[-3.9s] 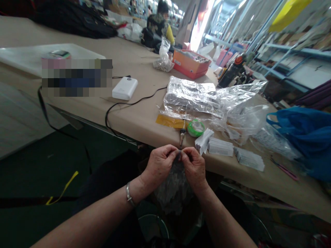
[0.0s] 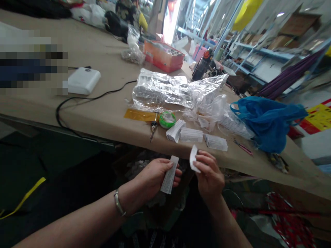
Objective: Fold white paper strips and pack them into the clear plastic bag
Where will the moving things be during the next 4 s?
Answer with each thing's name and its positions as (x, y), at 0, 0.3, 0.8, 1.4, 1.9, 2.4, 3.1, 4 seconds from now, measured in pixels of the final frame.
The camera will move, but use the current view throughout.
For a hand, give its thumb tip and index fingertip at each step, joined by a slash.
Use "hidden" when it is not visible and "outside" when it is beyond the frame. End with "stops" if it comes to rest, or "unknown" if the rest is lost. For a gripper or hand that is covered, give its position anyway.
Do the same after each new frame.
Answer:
white paper strips: (170, 175) (165, 173) (163, 169) (165, 184) (161, 186) (161, 186) (153, 163) (148, 149)
left hand: (177, 164)/(179, 167) (173, 165)/(173, 165) (172, 162)/(173, 165) (175, 170)/(177, 177) (174, 175)/(172, 181) (173, 174)/(173, 180) (159, 163)/(159, 171) (147, 145)/(150, 149)
right hand: (198, 166)/(193, 165) (167, 178)/(161, 179) (165, 180)/(160, 180) (173, 169)/(174, 169) (171, 171)/(169, 161) (170, 172)/(167, 161) (157, 159)/(159, 162) (152, 146)/(152, 148)

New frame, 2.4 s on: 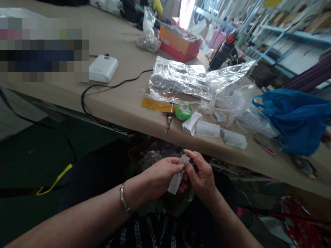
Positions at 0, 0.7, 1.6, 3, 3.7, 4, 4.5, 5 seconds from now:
white paper strips: (178, 175) (170, 152) (165, 139) hidden hidden hidden hidden hidden
white paper strips: hidden hidden hidden hidden (189, 145) (186, 151) (187, 154) (187, 156)
left hand: (191, 165)/(190, 171) (176, 153)/(176, 161) (164, 134)/(167, 139) (161, 152)/(164, 153) (194, 142)/(195, 144) (192, 147)/(192, 148) (194, 147)/(196, 150) (195, 149)/(195, 151)
right hand: (187, 163)/(184, 152) (174, 149)/(176, 152) (169, 136)/(169, 138) (193, 134)/(195, 130) (192, 157)/(188, 157) (202, 143)/(202, 132) (205, 150)/(200, 150) (198, 160)/(195, 154)

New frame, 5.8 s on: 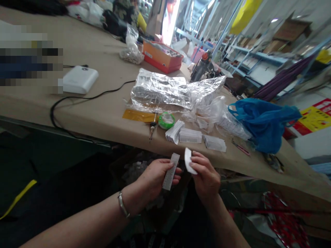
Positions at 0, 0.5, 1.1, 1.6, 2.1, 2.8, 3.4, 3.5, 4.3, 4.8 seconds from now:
white paper strips: (171, 172) (164, 170) (165, 181) (160, 192) (155, 223) (148, 231) (145, 242) (145, 238) (148, 197) (146, 184)
left hand: (177, 165)/(179, 165) (171, 165)/(171, 164) (171, 168)/(175, 172) (171, 181)/(170, 190) (171, 208)/(170, 213) (163, 211)/(163, 222) (164, 220)/(164, 229) (161, 210)/(163, 219) (156, 180)/(159, 181) (156, 178)/(156, 188)
right hand: (194, 167)/(191, 165) (168, 178)/(163, 179) (175, 168)/(177, 164) (168, 178)/(166, 170) (164, 209)/(159, 203) (161, 206)/(157, 193) (160, 217)/(155, 201) (159, 217)/(160, 190) (148, 218)/(162, 174) (151, 171)/(153, 175)

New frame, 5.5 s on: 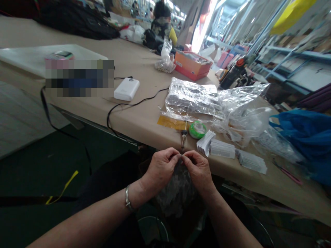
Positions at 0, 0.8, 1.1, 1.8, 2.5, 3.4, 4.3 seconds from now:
white paper strips: hidden hidden hidden hidden (196, 175) (201, 182) (198, 186)
left hand: (179, 156)/(181, 161) (179, 152)/(182, 157) (180, 151)/(181, 157) (177, 165)/(180, 168) (205, 167)/(205, 168) (210, 174)/(213, 176) (206, 174)/(208, 178)
right hand: (183, 158)/(182, 161) (184, 154)/(183, 157) (184, 152)/(183, 155) (208, 158)/(206, 154) (218, 164)/(218, 153) (205, 188)/(201, 189) (258, 179)/(252, 174)

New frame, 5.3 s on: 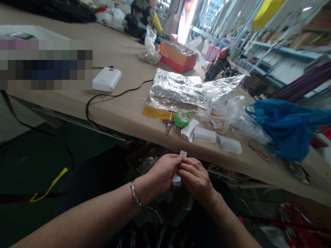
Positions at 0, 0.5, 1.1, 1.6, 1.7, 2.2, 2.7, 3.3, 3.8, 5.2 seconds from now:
white paper strips: (179, 167) (178, 177) (178, 185) (174, 183) (174, 182) (173, 180) (168, 173) (164, 146) (165, 145) hidden
left hand: (187, 159)/(187, 161) (187, 164)/(189, 170) (190, 174)/(189, 184) (185, 173)/(185, 180) (185, 172)/(184, 178) (184, 170)/(183, 176) (176, 163)/(177, 172) (163, 143)/(166, 147) (163, 140)/(166, 145) (186, 149)/(187, 154)
right hand: (182, 175)/(176, 173) (187, 163)/(188, 163) (186, 178)/(179, 167) (184, 173)/(180, 159) (184, 171)/(182, 159) (182, 171)/(180, 160) (176, 159)/(178, 162) (167, 144)/(168, 147) (168, 142)/(168, 144) (189, 162)/(184, 163)

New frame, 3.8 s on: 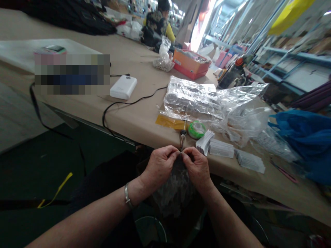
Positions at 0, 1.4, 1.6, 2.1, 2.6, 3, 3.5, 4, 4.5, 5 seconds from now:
white paper strips: hidden (202, 168) (199, 175) (194, 178) (201, 182) (202, 184) (200, 184) (200, 188) (198, 183) (197, 187)
white paper strip: hidden hidden hidden hidden hidden hidden (246, 169) (210, 185) hidden hidden
left hand: (178, 153)/(181, 159) (203, 165)/(204, 170) (206, 166)/(206, 170) (201, 168)/(203, 171) (212, 173)/(210, 175) (213, 174)/(212, 177) (209, 174)/(209, 177) (213, 176)/(213, 180) (209, 175)/(207, 175) (205, 174)/(207, 178)
right hand: (183, 155)/(183, 157) (207, 181)/(202, 181) (211, 181)/(207, 173) (221, 163)/(217, 161) (204, 187)/(199, 187) (212, 190)/(208, 183) (249, 177)/(246, 170) (217, 192)/(213, 192) (203, 192)/(195, 191) (212, 185)/(211, 177)

